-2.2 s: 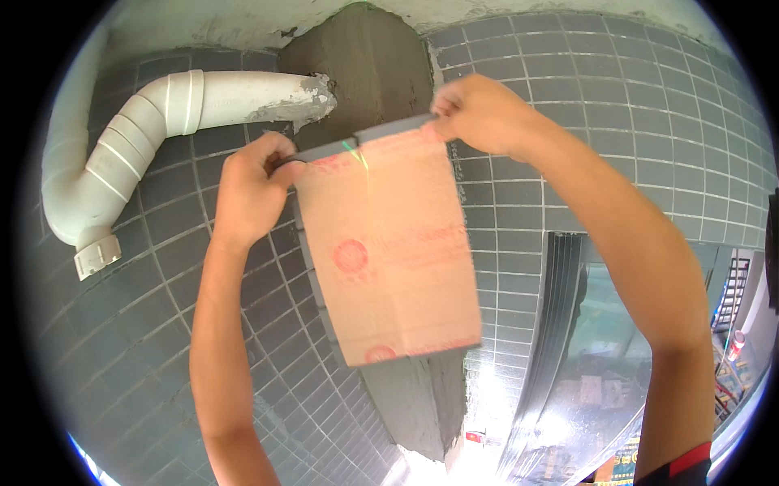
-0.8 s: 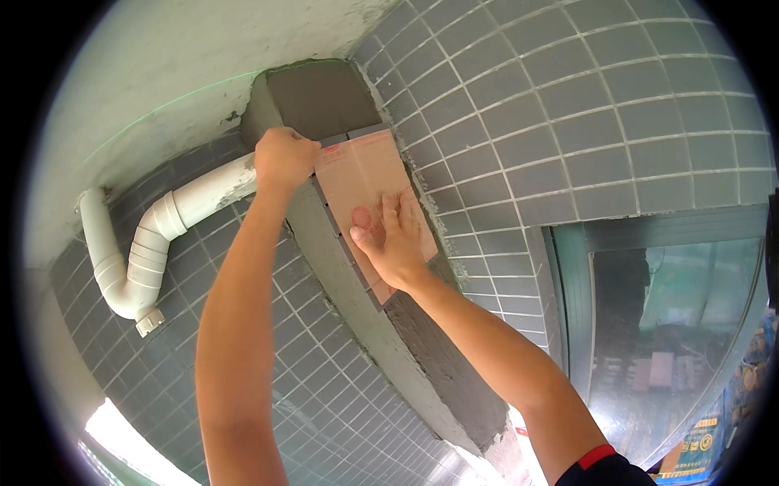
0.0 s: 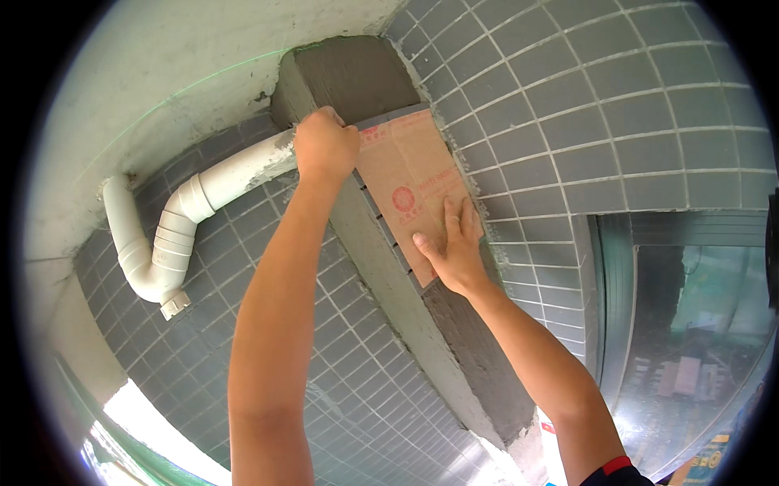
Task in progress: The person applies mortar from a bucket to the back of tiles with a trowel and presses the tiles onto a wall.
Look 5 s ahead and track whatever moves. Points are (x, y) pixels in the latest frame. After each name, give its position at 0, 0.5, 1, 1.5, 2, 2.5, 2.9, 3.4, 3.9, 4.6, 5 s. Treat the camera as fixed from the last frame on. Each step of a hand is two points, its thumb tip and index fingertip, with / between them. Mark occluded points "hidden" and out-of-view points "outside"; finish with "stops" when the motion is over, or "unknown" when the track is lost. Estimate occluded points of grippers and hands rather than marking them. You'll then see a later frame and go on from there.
paper-faced sheet of gray tiles: (414, 192) (414, 189) (413, 191) (413, 190) (412, 191) (413, 187) (461, 245) (556, 458) (584, 463) outside outside
left hand: (345, 132)/(339, 133) (348, 132)/(339, 131) (349, 129)/(333, 126) (351, 129)/(325, 125) (349, 130)/(322, 127) (352, 122)/(332, 116) (426, 132)/(391, 119) (548, 440)/(534, 432) (551, 455)/(552, 452) outside outside

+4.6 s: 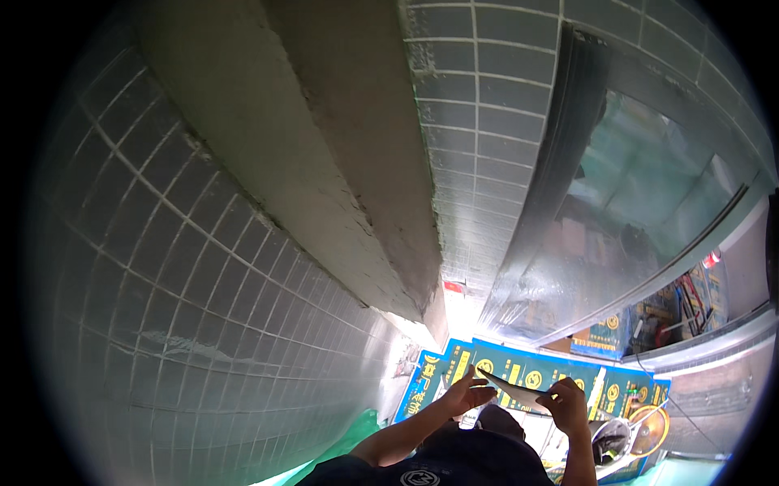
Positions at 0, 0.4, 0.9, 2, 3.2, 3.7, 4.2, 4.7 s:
paper-faced sheet of gray tiles: (515, 390) (502, 395) (496, 416) (521, 440) (533, 434) (528, 438) stops
left hand: (472, 368)/(488, 383) (465, 378)/(481, 386) (464, 398)/(474, 401) (508, 429)/(509, 431) (539, 411)/(538, 411) (535, 416)/(537, 411) stops
right hand: (540, 402)/(547, 397) (521, 414)/(527, 408) (522, 433)/(527, 430) (530, 456)/(527, 452) (531, 454)/(528, 453) (550, 460)/(550, 462) (611, 457)/(618, 457) (614, 459)/(617, 460)

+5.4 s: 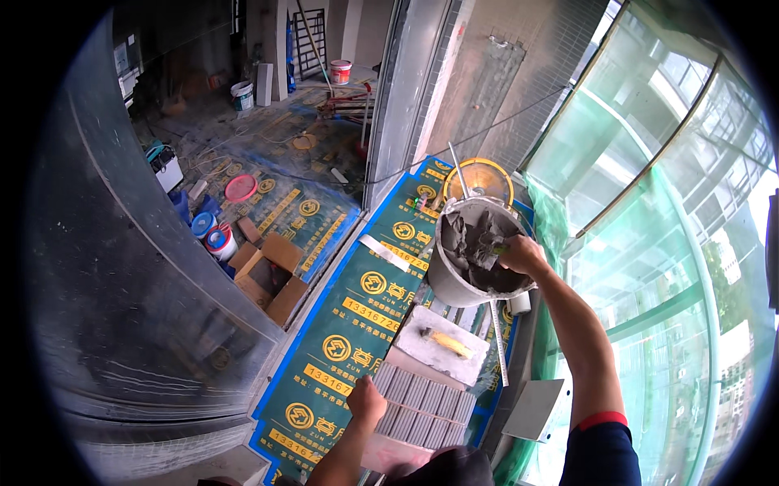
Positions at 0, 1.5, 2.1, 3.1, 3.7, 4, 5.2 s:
green-handled trowel: (489, 252) (448, 423) (426, 428) (480, 419) (497, 307) (504, 383) (492, 422)
right hand: (506, 262)/(507, 253) (462, 463)/(474, 462) (422, 450)/(439, 454) (488, 440)/(480, 454) (507, 313)/(496, 328) (507, 410)/(499, 417) (471, 450)/(480, 444)

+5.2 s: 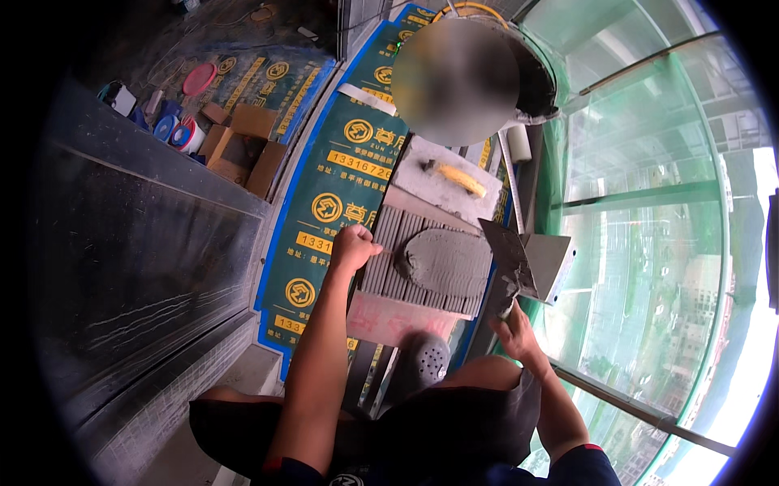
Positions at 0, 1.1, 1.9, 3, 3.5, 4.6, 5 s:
green-handled trowel: (512, 277) (428, 249) (394, 274) (422, 283) (519, 313) (445, 294) (361, 277)
left hand: (378, 248)/(366, 242) (375, 250)/(363, 245) (297, 212)/(305, 228) (266, 192)/(282, 205) (285, 198)/(298, 212) (280, 202)/(297, 221) (268, 210)/(287, 227)
right hand: (494, 312)/(503, 305) (443, 268)/(453, 282) (417, 287)/(421, 316) (424, 325)/(440, 322) (503, 342)/(507, 350) (464, 319)/(449, 336) (386, 297)/(388, 322)

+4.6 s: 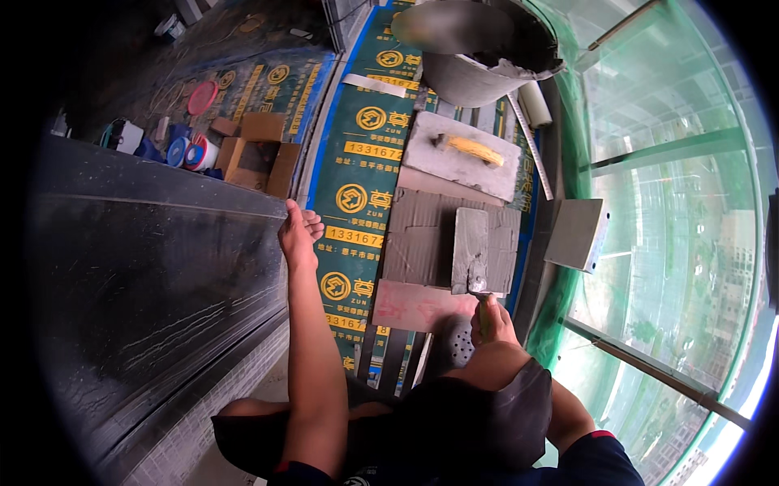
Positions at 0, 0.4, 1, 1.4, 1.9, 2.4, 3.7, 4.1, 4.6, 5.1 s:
paper-faced sheet of gray tiles: (452, 241) (452, 241) (452, 241) (452, 241) (452, 241) (452, 241) (452, 239) (449, 237) (446, 234) (418, 240)
green-handled trowel: (473, 270) (383, 263) (395, 250) (481, 246) (585, 243) (524, 66) stops
left hand: (289, 200)/(310, 216) (277, 209)/(300, 223) (274, 207)/(299, 219) (284, 204)/(306, 218) (335, 215)/(339, 233) (397, 226)/(389, 227) (507, 297)/(510, 289) (514, 288)/(513, 282) (503, 289)/(497, 284) (413, 333)/(405, 335)
right hand: (493, 296)/(480, 315) (406, 281)/(413, 307) (413, 289)/(425, 294) (470, 283)/(485, 287) (570, 271)/(565, 281) (566, 92)/(571, 70) (517, 212)/(515, 214) (523, 203)/(518, 207) (516, 205)/(511, 190) (502, 208)/(503, 193)

